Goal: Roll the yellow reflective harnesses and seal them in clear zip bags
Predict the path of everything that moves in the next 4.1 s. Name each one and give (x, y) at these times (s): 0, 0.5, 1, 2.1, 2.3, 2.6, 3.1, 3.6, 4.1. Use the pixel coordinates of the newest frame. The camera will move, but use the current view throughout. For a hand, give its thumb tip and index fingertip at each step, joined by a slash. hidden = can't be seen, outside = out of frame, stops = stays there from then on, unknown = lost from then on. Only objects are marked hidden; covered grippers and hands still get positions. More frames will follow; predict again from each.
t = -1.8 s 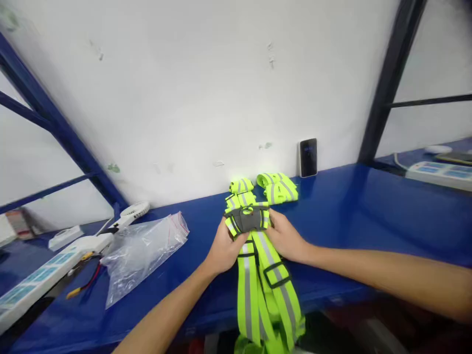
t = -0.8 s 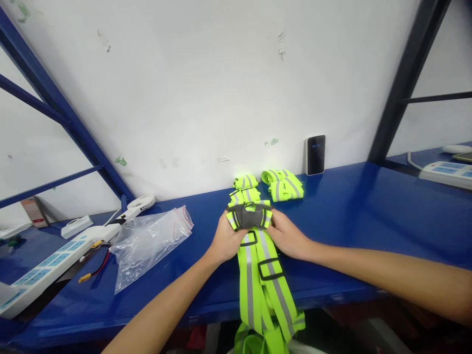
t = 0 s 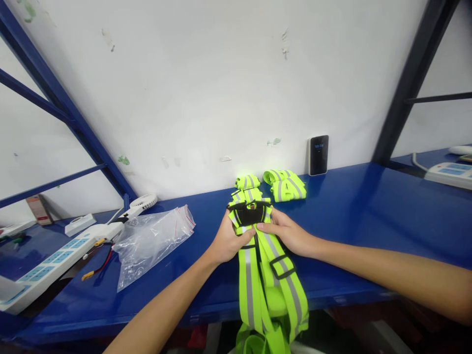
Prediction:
yellow reflective harness: (260, 250) (260, 250) (259, 248) (257, 250) (254, 250) (254, 251) (248, 255) (264, 247) (263, 249)
left hand: (256, 227)/(247, 207) (257, 221)/(251, 206) (239, 203)/(254, 204) (246, 213)/(240, 200) (244, 213)/(236, 201) (245, 214)/(238, 202) (241, 214)/(240, 205) (261, 235)/(265, 231) (261, 234)/(258, 207)
right hand: (257, 224)/(249, 211) (258, 219)/(253, 205) (255, 214)/(251, 201) (258, 217)/(249, 198) (255, 222)/(245, 200) (252, 224)/(245, 200) (251, 210)/(242, 206) (269, 202)/(261, 192) (269, 204)/(261, 195)

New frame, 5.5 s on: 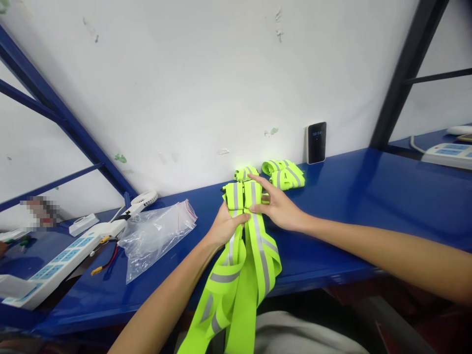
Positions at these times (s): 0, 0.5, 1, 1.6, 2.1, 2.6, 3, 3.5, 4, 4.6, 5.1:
yellow reflective harness: (245, 234) (249, 237) (242, 229) (245, 231) (259, 197) (260, 185) (266, 179) (258, 187) (255, 181) (260, 192) (259, 188)
left hand: (253, 214)/(248, 201) (236, 195)/(243, 191) (244, 213)/(232, 183) (249, 220)/(242, 194) (249, 227)/(248, 202) (221, 236)/(221, 229) (220, 238)/(220, 214) (222, 225)/(219, 228) (214, 224)/(216, 221) (238, 255)/(240, 252) (221, 245)/(233, 236)
right hand: (251, 208)/(245, 174) (259, 202)/(244, 193) (249, 208)/(246, 181) (248, 214)/(239, 205) (263, 182)/(258, 175) (272, 163)/(266, 154) (277, 155)/(273, 149) (267, 167)/(261, 160) (265, 159)/(265, 151) (268, 166)/(266, 158) (274, 159)/(273, 153)

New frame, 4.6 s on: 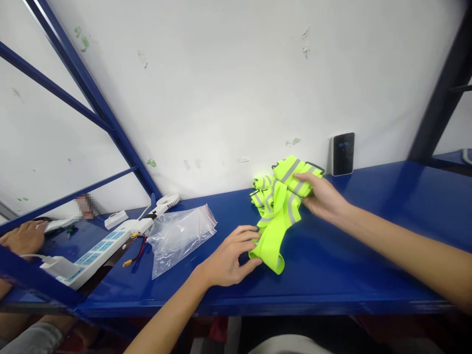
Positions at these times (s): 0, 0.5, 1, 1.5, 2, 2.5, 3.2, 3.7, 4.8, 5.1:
yellow reflective harness: (284, 202) (282, 198) (284, 196) (282, 203) (283, 202) (284, 198) (284, 196) (290, 187) (279, 212) (275, 214)
left hand: (261, 264)/(263, 261) (242, 252)/(254, 244) (246, 243)/(251, 240) (250, 235)/(257, 224) (250, 238)/(253, 235) (250, 235)/(244, 217) (247, 246)/(251, 249) (244, 243)/(253, 240) (287, 223)/(287, 217) (285, 221)/(289, 215)
right hand: (292, 176)/(290, 168) (299, 170)/(297, 164) (298, 171)/(296, 164) (291, 179)/(285, 169) (293, 177)/(290, 169) (296, 176)/(293, 168) (298, 172)/(296, 164) (309, 160)/(304, 152) (284, 189)/(276, 176) (281, 198)/(275, 177)

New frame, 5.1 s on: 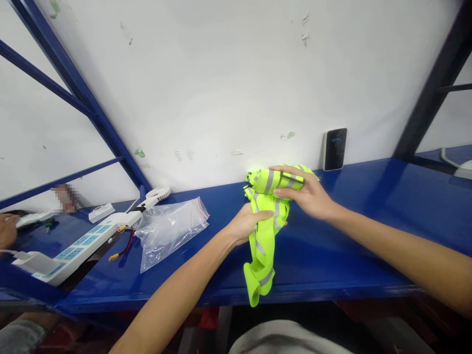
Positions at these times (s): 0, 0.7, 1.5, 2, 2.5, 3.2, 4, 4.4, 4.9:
yellow reflective harness: (268, 206) (267, 218) (264, 205) (247, 191) (260, 200) (265, 201) (269, 204) (273, 206) (280, 223)
left hand: (277, 213)/(282, 208) (265, 205)/(273, 196) (264, 213)/(266, 199) (243, 193)/(239, 180) (264, 200)/(254, 181) (258, 198)/(266, 193) (264, 197)/(263, 190) (269, 206)/(267, 191) (275, 219)/(270, 208)
right hand: (275, 191)/(269, 170) (278, 218)/(258, 202) (268, 208)/(261, 196) (277, 204)/(264, 180) (268, 215)/(258, 197) (271, 198)/(269, 190) (274, 193)/(270, 187) (279, 189)/(277, 187) (273, 201)/(275, 192)

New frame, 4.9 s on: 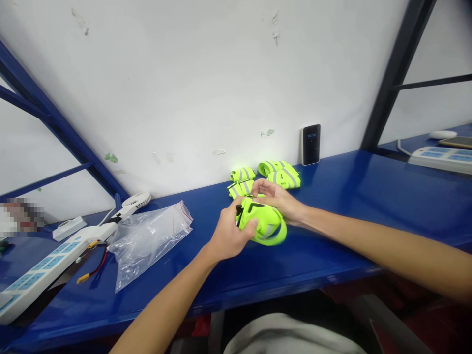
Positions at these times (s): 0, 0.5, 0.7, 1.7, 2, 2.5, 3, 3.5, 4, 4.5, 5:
yellow reflective harness: (262, 221) (238, 198) (237, 200) (245, 227) (245, 231) (246, 241) (246, 244) (247, 242) (247, 238) (243, 240) (243, 239)
clear zip bag: (150, 240) (150, 240) (150, 240) (150, 240) (164, 244) (199, 254) (208, 254) (208, 260) (208, 259) (202, 265) (213, 264)
left hand: (256, 218)/(251, 207) (231, 191)/(235, 194) (232, 194)/(233, 192) (181, 242)/(176, 210) unknown
right hand: (253, 200)/(256, 191) (256, 204)/(245, 188) (242, 226)/(233, 186) (251, 248)/(234, 208) (252, 255)/(236, 213) (255, 262)/(239, 225) (257, 267)/(240, 231) (259, 267)/(243, 231) (255, 262)/(239, 228) (255, 261)/(236, 227) (257, 266)/(233, 229)

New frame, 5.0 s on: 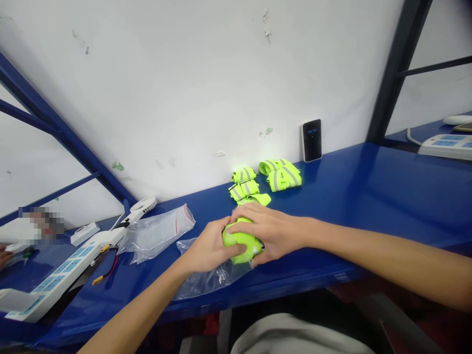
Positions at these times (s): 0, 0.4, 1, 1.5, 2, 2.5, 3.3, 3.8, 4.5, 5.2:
yellow reflective harness: (242, 240) (237, 219) (252, 209) (254, 208) (240, 214) (234, 229) (223, 222) (217, 223) (230, 226) (244, 249)
clear zip bag: (211, 265) (213, 228) (221, 218) (225, 212) (220, 213) (216, 219) (215, 220) (212, 217) (229, 219) (243, 245)
left hand: (245, 247)/(245, 231) (236, 234)/(235, 218) (263, 229)/(241, 187) (264, 225)/(250, 200) (238, 223)/(242, 213) (231, 228)/(239, 218) (231, 220)/(233, 214) (212, 205)/(214, 205) (225, 220)/(224, 202) (227, 209)/(230, 215)
right hand: (256, 266)/(231, 231) (239, 227)/(239, 210) (248, 205)/(255, 199) (250, 213)/(257, 207) (246, 225)/(239, 208) (248, 233)/(245, 229) (245, 237)/(223, 216) (241, 226)/(232, 199) (239, 219)/(234, 207) (242, 207)/(237, 214)

